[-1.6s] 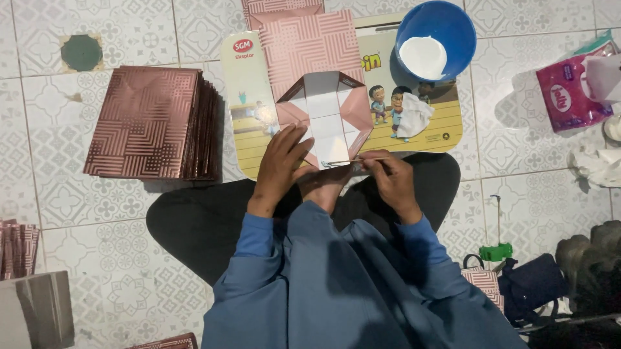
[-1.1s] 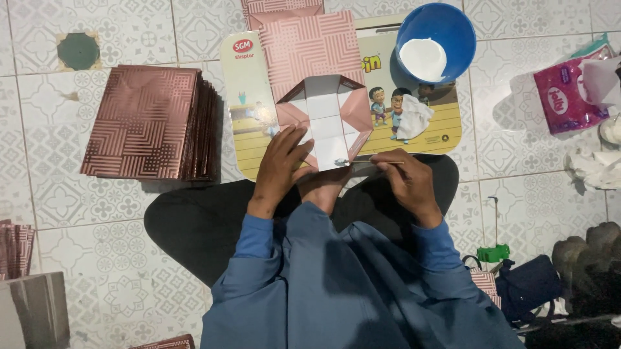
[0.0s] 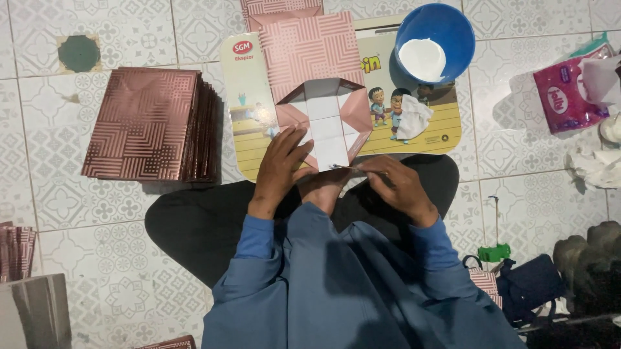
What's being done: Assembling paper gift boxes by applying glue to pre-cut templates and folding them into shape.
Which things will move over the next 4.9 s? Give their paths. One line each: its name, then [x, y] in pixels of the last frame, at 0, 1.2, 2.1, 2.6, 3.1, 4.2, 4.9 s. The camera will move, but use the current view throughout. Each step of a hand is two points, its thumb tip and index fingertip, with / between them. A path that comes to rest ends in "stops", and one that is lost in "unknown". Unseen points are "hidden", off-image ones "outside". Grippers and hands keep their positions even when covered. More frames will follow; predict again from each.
thin metal glue spoon: [360, 169] [338, 156] [330, 153] [343, 164] [351, 168] [458, 68] [458, 68]
left hand: [317, 172]/[312, 142] [313, 173]/[305, 133] [314, 175]/[303, 130] [314, 174]/[304, 130] [313, 174]/[302, 128] [313, 143]/[291, 88] [314, 136]/[297, 102]
right hand: [368, 174]/[362, 168] [348, 160]/[343, 155] [335, 156]/[330, 150] [348, 168]/[343, 163] [357, 172]/[353, 168] [379, 115]/[378, 73] [336, 134]/[342, 77]

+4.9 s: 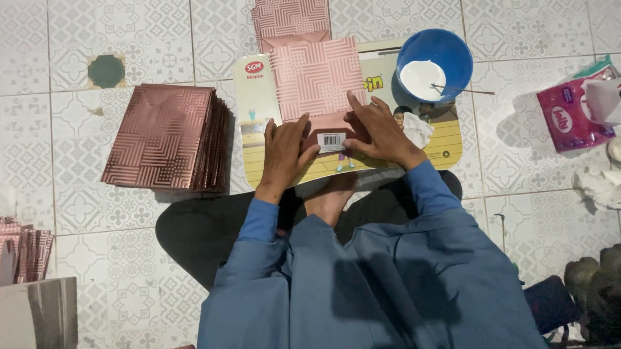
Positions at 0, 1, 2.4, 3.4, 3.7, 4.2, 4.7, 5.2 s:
pink patterned paper gift bag: [158, 137] [158, 137] [158, 137] [158, 137] [158, 137] [158, 137] [158, 137] [131, 132]
left hand: [322, 148]/[307, 116] [329, 137]/[316, 112] [306, 137]/[281, 99] [314, 116]/[305, 92] [310, 121]/[302, 98] [258, 135]/[240, 115] [119, 157]/[107, 152] [76, 157]/[75, 156]
right hand: [343, 146]/[350, 94] [335, 128]/[334, 99] [358, 118]/[360, 93] [316, 108]/[320, 76] [317, 109]/[335, 68] [303, 114]/[306, 98] [200, 144]/[188, 123] [177, 137]/[165, 130]

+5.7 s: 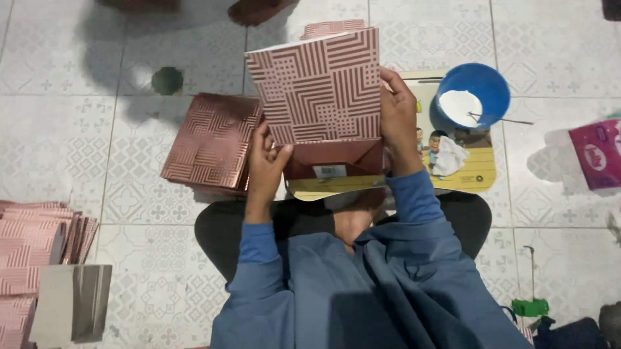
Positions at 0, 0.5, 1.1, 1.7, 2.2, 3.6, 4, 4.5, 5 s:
thin metal glue spoon: [500, 119] [500, 119] [500, 119] [500, 119] [500, 115] [418, 121] [417, 118] [430, 134] [416, 121]
pink patterned paper gift bag: [320, 102] [370, 115] [370, 109] [369, 119] stops
left hand: [290, 145]/[268, 118] [352, 144]/[338, 115] [360, 167]/[355, 163] [373, 164]/[362, 134] [378, 159]/[378, 134] [396, 161]/[385, 128] stops
right hand: [380, 81]/[374, 68] [404, 133]/[409, 117] [396, 157]/[400, 146] [426, 160]/[429, 153] [516, 112]/[513, 109] [421, 118]/[420, 114] [421, 114]/[419, 110] [434, 127]/[432, 124] [415, 117]/[412, 114]

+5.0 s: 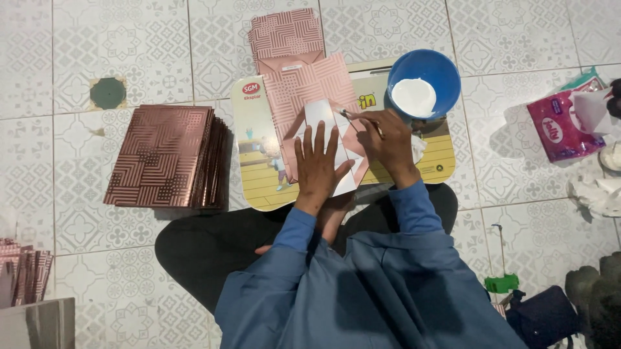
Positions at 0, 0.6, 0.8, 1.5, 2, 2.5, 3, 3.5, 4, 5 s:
thin metal glue spoon: [367, 119] [324, 128] [312, 134] [312, 157] [399, 152] [392, 167] [391, 180] [399, 168] [381, 185] [375, 187]
left hand: [352, 162]/[335, 130] [352, 164]/[335, 132] [347, 166]/[333, 142] [344, 160]/[334, 131] [356, 173]/[346, 138] [353, 176]/[347, 137] [352, 176]/[347, 137] [348, 174]/[348, 139] [332, 174]/[343, 147] [335, 174]/[344, 147]
right hand: [361, 120]/[357, 117] [333, 130]/[330, 127] [316, 134]/[315, 131] [308, 155]/[304, 155] [418, 154]/[417, 151] [396, 163]/[395, 164] [387, 178]/[388, 178] [400, 169]/[400, 169] [388, 182]/[385, 182] [384, 185]/[378, 181]

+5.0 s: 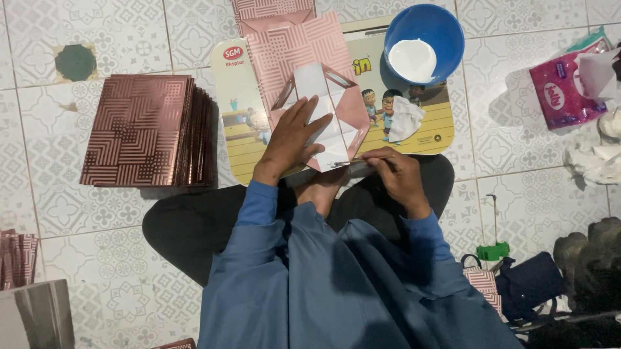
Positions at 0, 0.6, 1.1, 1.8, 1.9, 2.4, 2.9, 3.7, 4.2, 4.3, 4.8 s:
thin metal glue spoon: [362, 161] [334, 154] [345, 162] [352, 171] [356, 171] [457, 63] [448, 77] stops
pink patterned paper gift bag: [308, 88] [313, 90] [310, 88] [311, 89] [310, 89] [308, 90] [306, 88] [304, 82] [302, 72] [303, 71] [303, 76]
left hand: [322, 148]/[330, 118] [311, 140]/[325, 110] [308, 143]/[324, 118] [307, 142]/[324, 117] [306, 143]/[324, 116] [298, 138]/[315, 115] [284, 111]/[289, 93] [314, 139]/[300, 115] [321, 129]/[309, 103] stops
right hand: [372, 158]/[365, 155] [349, 156]/[341, 151] [354, 163]/[346, 160] [358, 173]/[348, 168] [367, 174]/[358, 168] [473, 70]/[486, 58] [466, 91]/[506, 72] [329, 134]/[350, 68] [324, 122]/[327, 91] [323, 122]/[327, 91] [320, 125]/[322, 94]

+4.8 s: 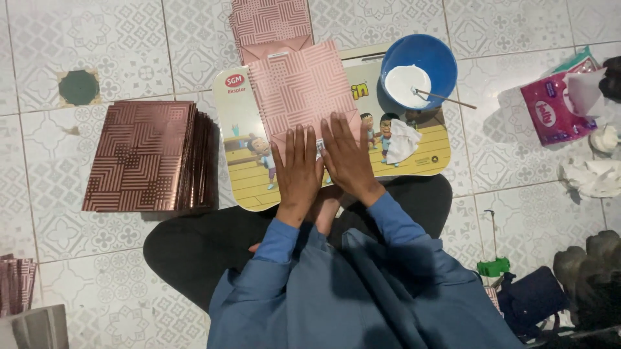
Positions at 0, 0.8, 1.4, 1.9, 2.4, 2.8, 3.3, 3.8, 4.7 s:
pink patterned paper gift bag: [305, 105] [304, 110] [301, 122] [301, 125] [292, 132] [292, 132] [292, 132] [292, 132] hidden
pink patterned paper gift bag: [139, 156] [139, 156] [139, 156] [139, 156] [139, 156] [139, 156] [146, 167] [123, 180] [308, 114]
left hand: [322, 155]/[310, 129] [314, 141]/[301, 114] [303, 151]/[275, 126] [297, 164]/[264, 141] [113, 215]/[74, 214] [105, 209]/[100, 214] [85, 214]/[76, 208] [8, 241]/[2, 234] [282, 160]/[279, 140]
right hand: [323, 150]/[323, 121] [312, 126]/[311, 99] [326, 131]/[344, 98] [328, 149]/[344, 115] [198, 192]/[175, 178] [186, 187]/[163, 182] [191, 188]/[168, 184] [169, 170]/[147, 169] [343, 118]/[345, 100]

